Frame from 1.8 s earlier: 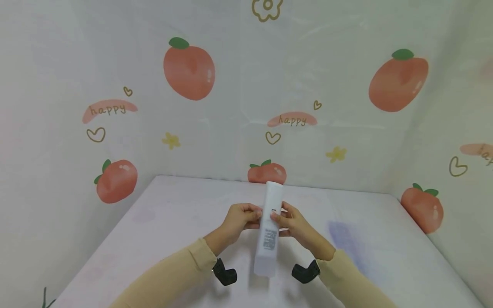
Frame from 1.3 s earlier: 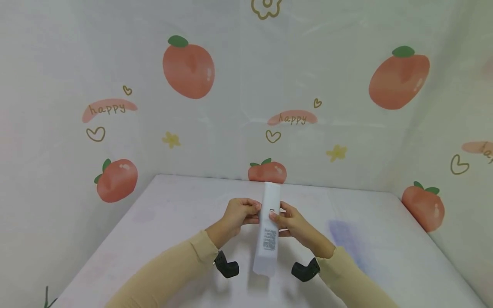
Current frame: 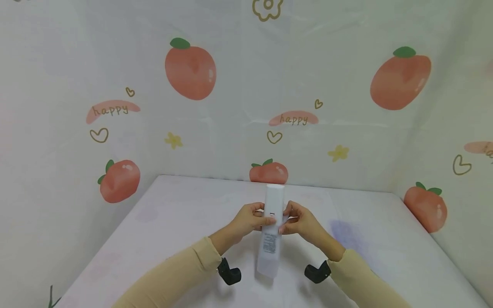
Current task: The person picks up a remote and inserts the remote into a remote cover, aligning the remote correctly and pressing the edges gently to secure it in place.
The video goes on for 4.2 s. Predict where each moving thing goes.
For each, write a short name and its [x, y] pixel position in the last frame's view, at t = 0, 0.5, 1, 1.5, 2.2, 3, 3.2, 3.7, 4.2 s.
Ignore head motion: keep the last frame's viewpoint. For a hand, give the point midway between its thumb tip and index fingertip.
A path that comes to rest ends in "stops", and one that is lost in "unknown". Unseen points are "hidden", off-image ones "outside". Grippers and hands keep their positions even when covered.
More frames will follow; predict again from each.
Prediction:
white remote in translucent cover: [271, 229] [272, 225] [274, 224] [270, 215] [267, 217] [269, 221] [272, 218] [274, 222] [273, 225]
left hand: [272, 217] [274, 211] [274, 211] [267, 203] [264, 205] [264, 207] [261, 208] [265, 218] [263, 213]
right hand: [280, 225] [283, 213] [284, 206] [277, 201] [266, 220] [271, 207] [274, 205] [272, 204] [270, 207]

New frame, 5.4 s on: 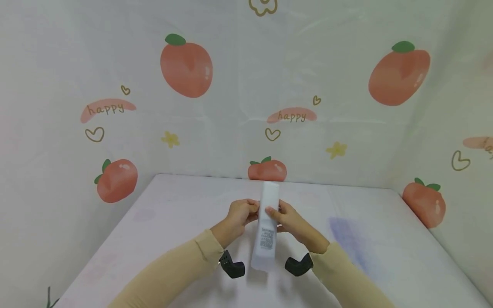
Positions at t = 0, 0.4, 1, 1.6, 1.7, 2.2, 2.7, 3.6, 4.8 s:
white remote in translucent cover: [267, 226] [271, 218] [267, 214] [267, 217] [268, 218] [269, 216] [269, 218] [266, 211] [267, 214]
left hand: [259, 207] [263, 201] [264, 201] [266, 203] [266, 202] [267, 202] [269, 203] [262, 198] [258, 207]
right hand: [264, 207] [269, 199] [275, 203] [273, 209] [276, 208] [275, 204] [276, 200] [272, 198] [270, 200]

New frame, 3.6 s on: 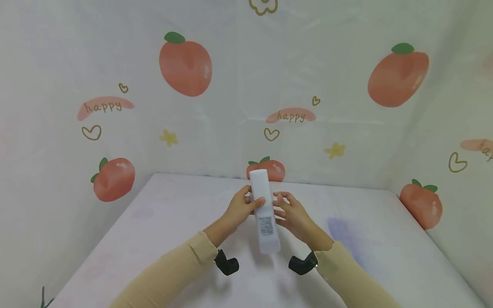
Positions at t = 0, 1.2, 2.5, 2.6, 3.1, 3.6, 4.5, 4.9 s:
white remote in translucent cover: [264, 211] [265, 214] [268, 222] [267, 221] [266, 221] [267, 216] [264, 213] [263, 215]
left hand: [261, 198] [256, 207] [257, 201] stops
right hand: [271, 198] [269, 200] [264, 200] [264, 199] [263, 200] [267, 198] [270, 209] [267, 208]

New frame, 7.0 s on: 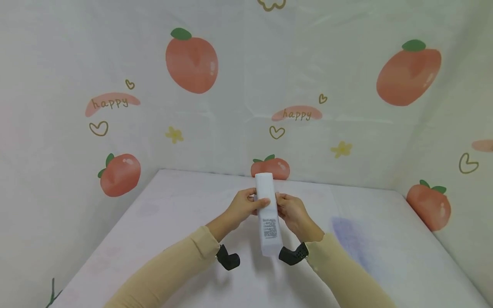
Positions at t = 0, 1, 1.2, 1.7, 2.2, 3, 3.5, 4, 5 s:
left hand: [266, 200] [262, 208] [264, 210] [262, 205] [265, 202] [263, 196] [269, 196] [262, 189] [266, 196]

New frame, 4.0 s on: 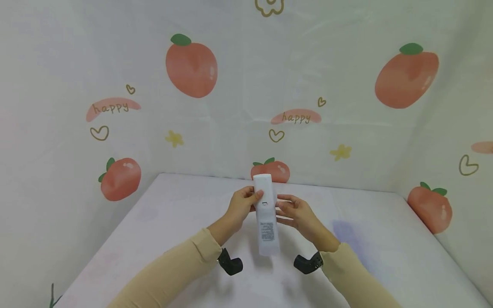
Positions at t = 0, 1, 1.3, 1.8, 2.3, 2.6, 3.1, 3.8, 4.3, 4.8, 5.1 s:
left hand: [262, 192] [266, 199] [267, 201] [268, 205] [260, 199] [258, 199] [258, 201] [256, 212] [258, 204] [259, 200] [259, 206]

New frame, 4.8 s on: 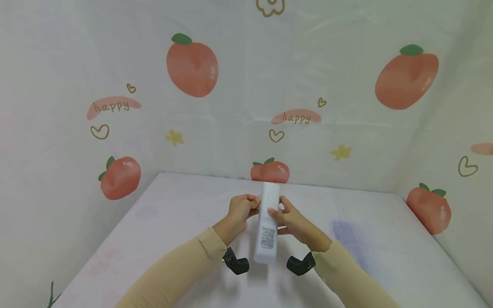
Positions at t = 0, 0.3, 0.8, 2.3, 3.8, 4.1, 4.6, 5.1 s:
left hand: [259, 200] [259, 206] [263, 205] [261, 201] [262, 210] [260, 203] [259, 202] [251, 193]

